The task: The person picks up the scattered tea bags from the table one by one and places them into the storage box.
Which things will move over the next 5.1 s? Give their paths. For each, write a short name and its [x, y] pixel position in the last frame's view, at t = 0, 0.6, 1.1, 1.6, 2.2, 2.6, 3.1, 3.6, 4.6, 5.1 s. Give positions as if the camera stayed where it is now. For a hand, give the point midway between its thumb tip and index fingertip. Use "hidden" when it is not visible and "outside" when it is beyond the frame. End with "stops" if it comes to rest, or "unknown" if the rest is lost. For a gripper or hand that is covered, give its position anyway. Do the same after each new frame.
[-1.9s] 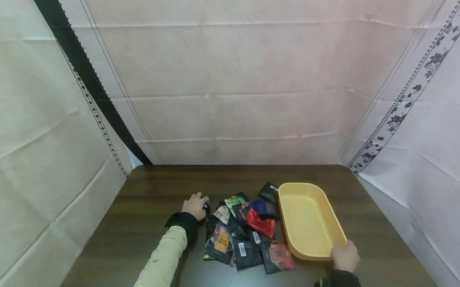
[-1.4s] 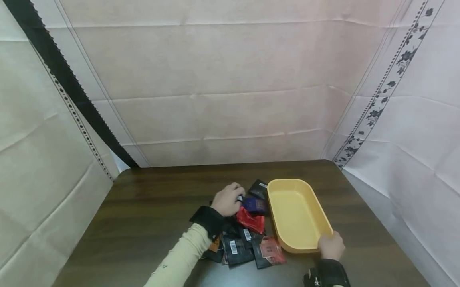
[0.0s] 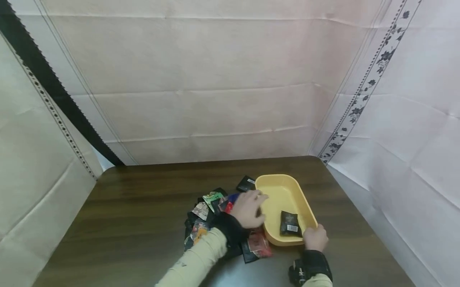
red tea bag: [229, 207] [246, 220] [252, 208] [294, 210] [288, 230] stops
purple tea bag: [234, 198] [234, 198] [234, 198] [234, 198] [234, 198] hidden hidden hidden [286, 199] [277, 215]
left hand: [265, 207] [246, 222] [250, 213] [289, 214] [280, 206] [253, 200] [255, 203] [255, 193] [285, 199] [281, 199]

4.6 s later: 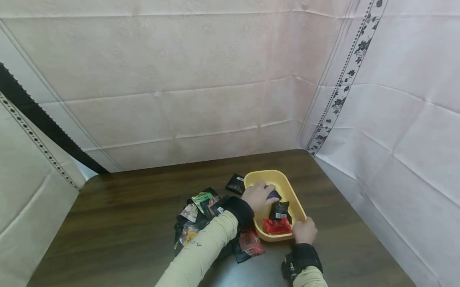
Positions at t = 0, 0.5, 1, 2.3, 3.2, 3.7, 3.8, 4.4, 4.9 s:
purple tea bag: [273, 195] [264, 212] stops
black tea bag with red picture: [249, 245] [249, 245] [249, 245] [260, 252] [281, 214] stops
black tea bag with barcode: hidden hidden hidden [234, 206] [234, 206] [234, 206] [234, 206] [239, 204] [239, 193]
left hand: [274, 195] [270, 195] [236, 199] [259, 251] [287, 216] [248, 197] [238, 195] [238, 200] [240, 206]

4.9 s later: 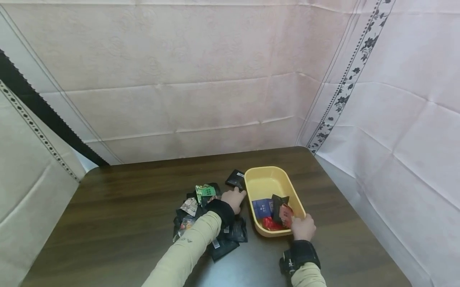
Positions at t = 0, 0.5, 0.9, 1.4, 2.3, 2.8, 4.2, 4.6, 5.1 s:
black tea bag with barcode: [240, 193] [242, 181] [274, 190] [259, 199] stops
black tea bag with pink picture: [218, 205] [218, 205] [218, 205] [218, 205] [218, 205] [225, 213] [272, 195] [264, 191] [264, 191]
left hand: [240, 202] [241, 190] [267, 190] [271, 188] [219, 195] [222, 211] [275, 192] [268, 194] [245, 217]

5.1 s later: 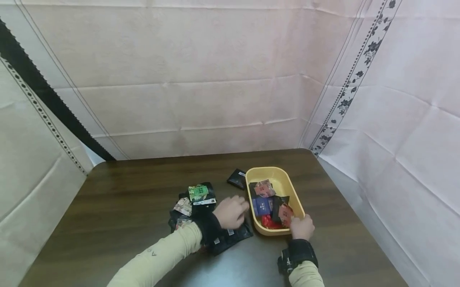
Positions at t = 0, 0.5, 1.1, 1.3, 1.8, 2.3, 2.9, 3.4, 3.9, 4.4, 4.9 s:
black tea bag with barcode: [241, 231] [245, 232] [239, 222] [245, 210] [275, 206] [282, 209] stops
black tea bag with barcode: [221, 244] [221, 244] [221, 244] [221, 244] [221, 244] [221, 244] [221, 244] [223, 229] [228, 225] [248, 190] [283, 200]
left hand: [245, 214] [246, 236] [240, 222] [246, 212] [275, 206] [276, 203] [227, 206] [224, 231] [228, 224] [253, 193] [283, 202]

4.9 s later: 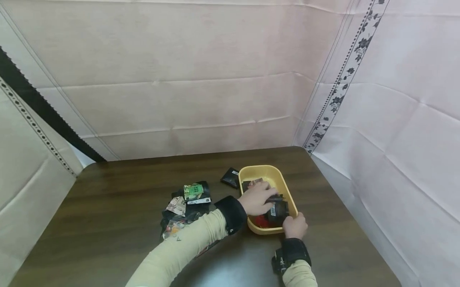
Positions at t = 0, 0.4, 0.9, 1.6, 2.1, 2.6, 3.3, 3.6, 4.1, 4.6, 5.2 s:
black tea bag with barcode: [275, 199] [271, 207] stops
tea bag with green label: [193, 191] [193, 191] [193, 191] [205, 190] [204, 183] [230, 173] [258, 190] [251, 189] stops
black tea bag with white label: [199, 200] [199, 200] [199, 200] [199, 200] [199, 200] [199, 200] [199, 200] [199, 200] [199, 200] [206, 200] [209, 205]
left hand: [275, 201] [270, 211] [237, 203] [209, 191] [203, 181] [230, 177] [267, 189] [254, 184] [213, 192] [208, 201] [210, 205]

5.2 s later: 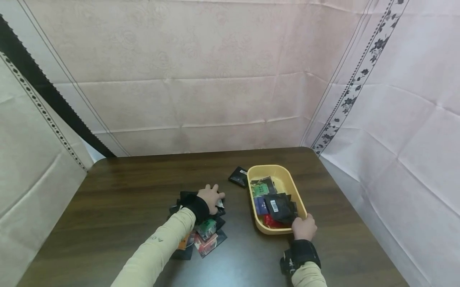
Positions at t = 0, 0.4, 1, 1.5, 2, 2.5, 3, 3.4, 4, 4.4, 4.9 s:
black tea bag with white label: [219, 203] [220, 202] [269, 184] [280, 190] stops
small black tea bag: [239, 177] [239, 177] [239, 177] [239, 177] [239, 177] [240, 178] [242, 179] [255, 165] [271, 183] [263, 184] [263, 184]
left hand: [218, 204] [218, 201] [266, 181] [265, 173] [243, 176] [247, 183] [237, 184] [250, 171] [273, 183] [259, 180] [202, 182]

